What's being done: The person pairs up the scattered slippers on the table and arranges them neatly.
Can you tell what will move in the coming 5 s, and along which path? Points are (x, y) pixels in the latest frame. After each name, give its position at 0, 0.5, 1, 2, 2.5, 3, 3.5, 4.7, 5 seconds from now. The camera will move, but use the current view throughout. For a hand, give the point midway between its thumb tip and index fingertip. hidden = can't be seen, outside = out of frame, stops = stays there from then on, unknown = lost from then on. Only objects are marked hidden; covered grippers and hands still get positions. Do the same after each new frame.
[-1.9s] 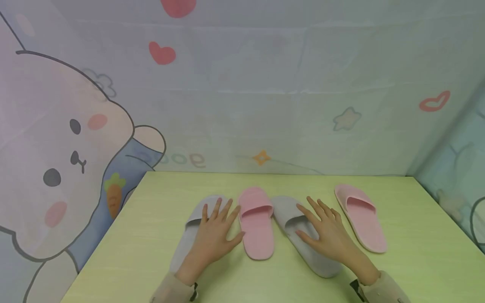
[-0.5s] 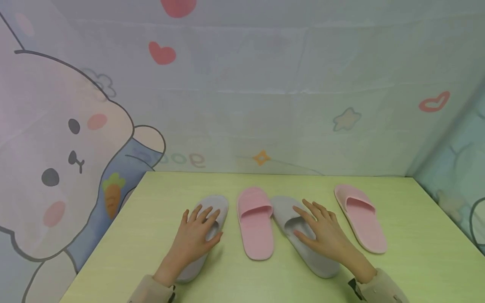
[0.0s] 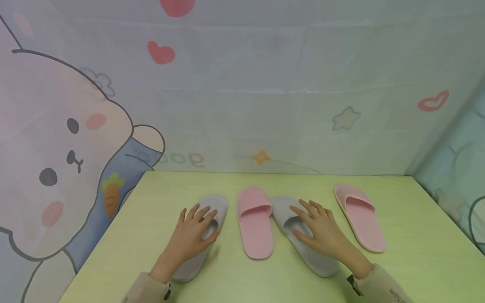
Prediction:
right hand: (287, 215) (285, 214) (283, 215) (279, 213) (277, 212) (276, 212) (275, 214) stops

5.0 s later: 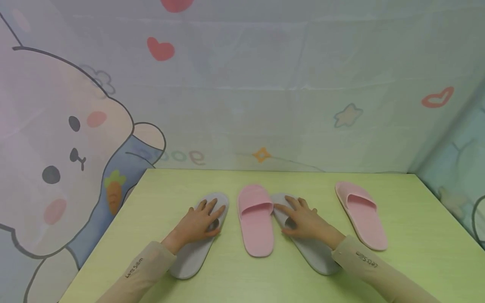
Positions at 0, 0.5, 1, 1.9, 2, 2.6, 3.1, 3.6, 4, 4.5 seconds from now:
gray slipper: (305, 234) (306, 234) (306, 235) (305, 236) (303, 235) (302, 234) (300, 232) (297, 234) (293, 235) (288, 235)
right hand: (275, 213) (275, 213) (276, 213) (277, 211) (276, 210) (275, 207) (274, 206) (271, 209) (267, 210) (262, 209)

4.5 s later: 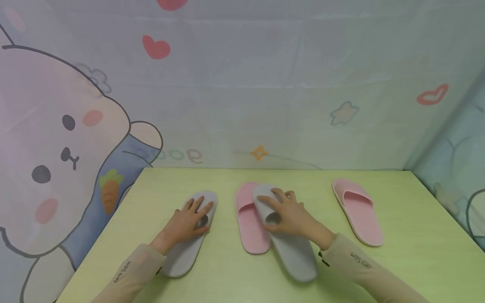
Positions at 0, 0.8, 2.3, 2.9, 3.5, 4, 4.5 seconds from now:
gray slipper: (190, 233) (187, 230) (183, 226) stops
gray slipper: (285, 232) (272, 230) (252, 223) (242, 221) (235, 224) (230, 224) (226, 224)
left hand: (211, 212) (206, 208) (203, 204) (202, 204) stops
right hand: (259, 207) (246, 205) (228, 199) (220, 200) (212, 202) (208, 202) (205, 201)

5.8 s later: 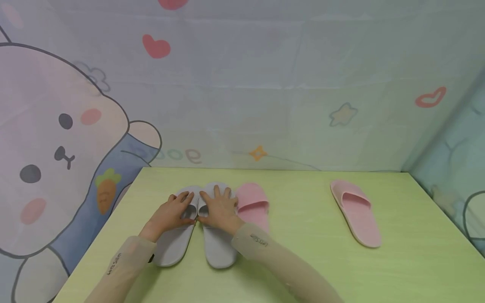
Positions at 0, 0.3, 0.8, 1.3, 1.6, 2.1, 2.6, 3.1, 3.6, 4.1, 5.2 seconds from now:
gray slipper: (179, 226) (178, 225) (179, 225) (178, 226) (177, 226) (178, 226) (178, 227) (178, 226) (178, 225) (181, 220) (188, 207)
gray slipper: (219, 225) (218, 225) (218, 226) (218, 226) (218, 226) (218, 227) (218, 227) (218, 226) (218, 224) (218, 220) (222, 209)
left hand: (195, 205) (195, 204) (195, 204) (194, 205) (193, 206) (189, 212) (191, 212) (193, 217) (195, 218) (197, 212) (202, 200)
right hand: (200, 201) (201, 201) (205, 202) (206, 207) (209, 213) (211, 218) (211, 221) (209, 227) (208, 227) (207, 219) (211, 204)

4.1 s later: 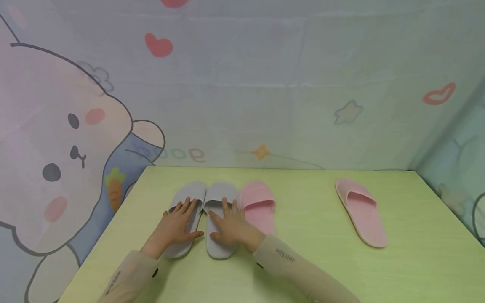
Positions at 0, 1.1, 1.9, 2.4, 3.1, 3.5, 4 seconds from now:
gray slipper: (185, 219) (191, 206) (193, 202) stops
gray slipper: (222, 220) (225, 208) (227, 204) (228, 201) stops
left hand: (200, 211) (205, 199) (207, 193) stops
right hand: (210, 218) (215, 204) unknown

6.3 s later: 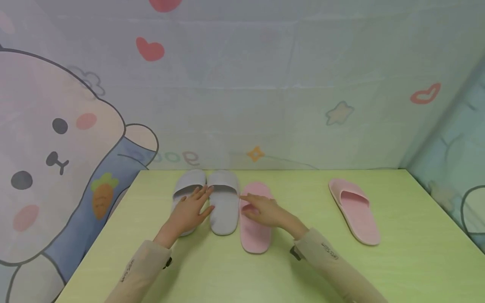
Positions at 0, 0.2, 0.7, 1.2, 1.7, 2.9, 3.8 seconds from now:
left hand: (214, 194) (215, 195) (222, 199) (227, 198) (237, 200) (254, 207) (260, 211)
right hand: (241, 201) (243, 202) (248, 201) (256, 200) (264, 200) (283, 204) (299, 205)

